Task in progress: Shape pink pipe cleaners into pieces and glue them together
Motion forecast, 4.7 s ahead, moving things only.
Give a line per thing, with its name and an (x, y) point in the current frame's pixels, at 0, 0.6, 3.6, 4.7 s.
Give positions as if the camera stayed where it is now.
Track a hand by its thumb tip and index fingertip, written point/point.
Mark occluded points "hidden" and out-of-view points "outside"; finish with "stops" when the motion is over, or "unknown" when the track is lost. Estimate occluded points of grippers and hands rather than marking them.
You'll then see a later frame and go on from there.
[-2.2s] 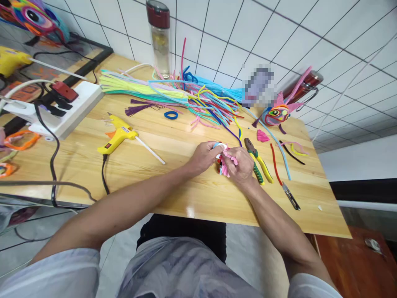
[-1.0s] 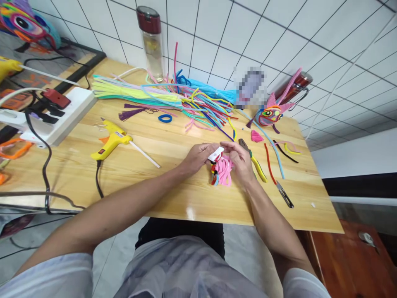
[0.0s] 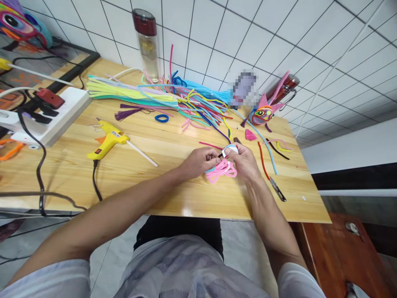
bunch of bent pink pipe cleaners: (222, 171) (220, 171) (215, 156) (204, 137)
multicolored eye piece with white backing: (230, 150) (228, 153) (275, 125) (275, 125)
multicolored eye piece with white backing: hidden hidden (205, 157) (215, 140)
left hand: (220, 161)/(219, 163) (217, 160)/(214, 163) (211, 147)/(207, 153) (202, 138)/(201, 138)
right hand: (224, 150)/(226, 152) (218, 161)/(220, 153) unknown

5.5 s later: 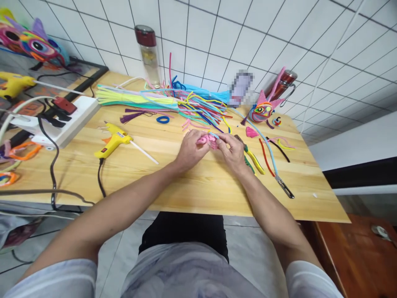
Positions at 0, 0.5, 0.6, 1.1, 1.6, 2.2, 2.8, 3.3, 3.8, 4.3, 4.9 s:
bunch of bent pink pipe cleaners: (208, 142) (204, 144) (204, 144) (203, 146) (206, 144) (204, 144) (208, 145) (212, 146) (214, 149) (214, 151) (212, 143)
left hand: (207, 144)/(208, 139) (208, 143)/(204, 143) (208, 144)/(205, 144) (207, 147)/(205, 149) (209, 146)/(207, 149) (207, 146)/(204, 150) (208, 145)/(207, 152) (212, 144)/(210, 148) (214, 145)/(214, 152) (214, 146)/(215, 150) (218, 149)/(209, 140)
right hand: (216, 140)/(210, 137) (213, 143)/(208, 139) (213, 142)/(209, 139) (212, 143)/(210, 145) (214, 142)/(214, 145) (211, 144)/(208, 146) (212, 140)/(212, 143) (213, 142)/(212, 143) (215, 139)/(215, 142) (217, 138)/(218, 141) (220, 136)/(220, 138)

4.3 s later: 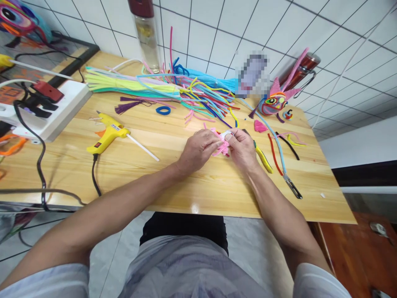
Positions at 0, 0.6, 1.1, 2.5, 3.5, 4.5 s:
bunch of bent pink pipe cleaners: (221, 147) (218, 138) (214, 149) (218, 147) (213, 150) (211, 151)
multicolored eye piece with white backing: (227, 135) (230, 132) (220, 136) (224, 133) (218, 133) (218, 130)
left hand: (221, 143)/(222, 147) (225, 145)/(215, 134) (218, 140)/(214, 145) (223, 146)/(221, 151) (215, 140)/(212, 141) (217, 139)/(214, 137)
right hand: (225, 134)/(226, 136) (228, 131)/(228, 132) (217, 136)/(219, 141) (224, 132)/(222, 138) (221, 135)/(218, 141) (220, 138)/(221, 147)

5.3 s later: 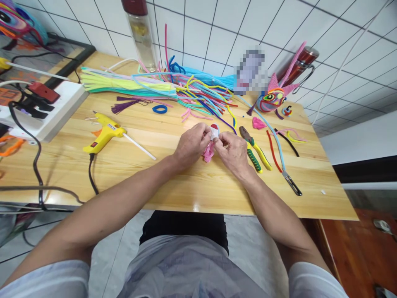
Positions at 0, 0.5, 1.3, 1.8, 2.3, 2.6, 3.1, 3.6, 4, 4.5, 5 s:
bunch of bent pink pipe cleaners: (209, 151) (208, 150) (209, 152) (210, 153) (211, 152) (211, 146) (215, 142) (211, 149) (212, 154) (211, 147) (215, 151)
multicolored eye piece with white backing: (214, 131) (214, 131) (214, 132) (215, 134) (215, 134) (220, 130) (229, 123) (219, 134) (220, 133) (222, 135) (230, 131)
small red-orange pipe cleaner piece: hidden hidden hidden hidden hidden hidden hidden hidden (212, 141) (216, 140) (220, 138)
left hand: (209, 133)/(208, 136) (213, 136)/(211, 135) (210, 129)/(208, 134) (212, 137)/(211, 137) (205, 129)/(204, 133) (204, 127)/(202, 130) (207, 130)/(209, 128) (211, 142)/(212, 139) (213, 144)/(211, 141) (210, 140)/(210, 143) (213, 143)/(212, 150)
right hand: (216, 139)/(221, 147) (216, 137)/(219, 146) (216, 138)/(216, 146) (214, 139)/(219, 145) (217, 137)/(220, 143) (223, 132)/(223, 137) (231, 123)/(230, 128) (217, 133)/(216, 133) (218, 131)/(218, 133) (212, 139)/(216, 134) (219, 133)/(223, 132)

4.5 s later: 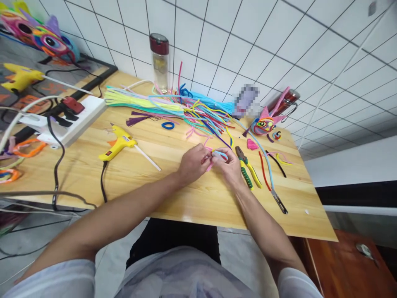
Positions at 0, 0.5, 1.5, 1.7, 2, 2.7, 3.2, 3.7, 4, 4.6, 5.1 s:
bunch of bent pink pipe cleaners: (210, 164) (213, 167) (210, 166) (211, 166) (211, 167) (210, 166) (212, 165) (209, 160) (210, 159) (210, 158) (210, 154)
multicolored eye piece with white backing: (220, 155) (227, 152) (272, 146) (272, 144) stops
left hand: (210, 158)/(210, 160) (212, 161)/(210, 166) (207, 162)/(208, 163) (207, 163)/(208, 164) (208, 163)/(209, 162) (208, 161)/(209, 161) (211, 161)/(208, 165) (211, 159)/(207, 163) (211, 160)/(208, 163) (207, 159)/(212, 154) (205, 150)/(204, 141)
right hand: (212, 158)/(215, 154) (218, 153)/(221, 152) (267, 148)/(269, 147) (293, 149)/(293, 147) (280, 149)/(281, 144) (213, 161)/(209, 155) (217, 159)/(215, 160) unknown

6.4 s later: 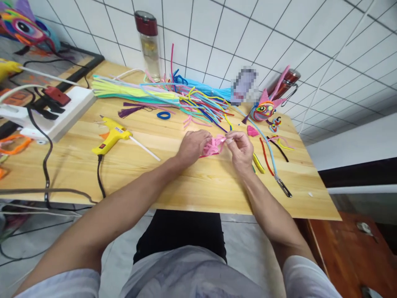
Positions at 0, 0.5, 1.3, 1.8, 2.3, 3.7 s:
bunch of bent pink pipe cleaners: (213, 147) (219, 141) (220, 149) (214, 138) (216, 164) (218, 159)
left hand: (206, 138)/(210, 141) (212, 140)/(207, 122) (222, 148)/(220, 143) (219, 138)/(220, 140) (226, 149)/(219, 153) (224, 141)/(219, 152)
right hand: (229, 139)/(229, 138) (238, 133)/(236, 133) (231, 132)/(233, 130) (223, 138)/(222, 137) (230, 139)/(226, 143) (235, 122)/(234, 139)

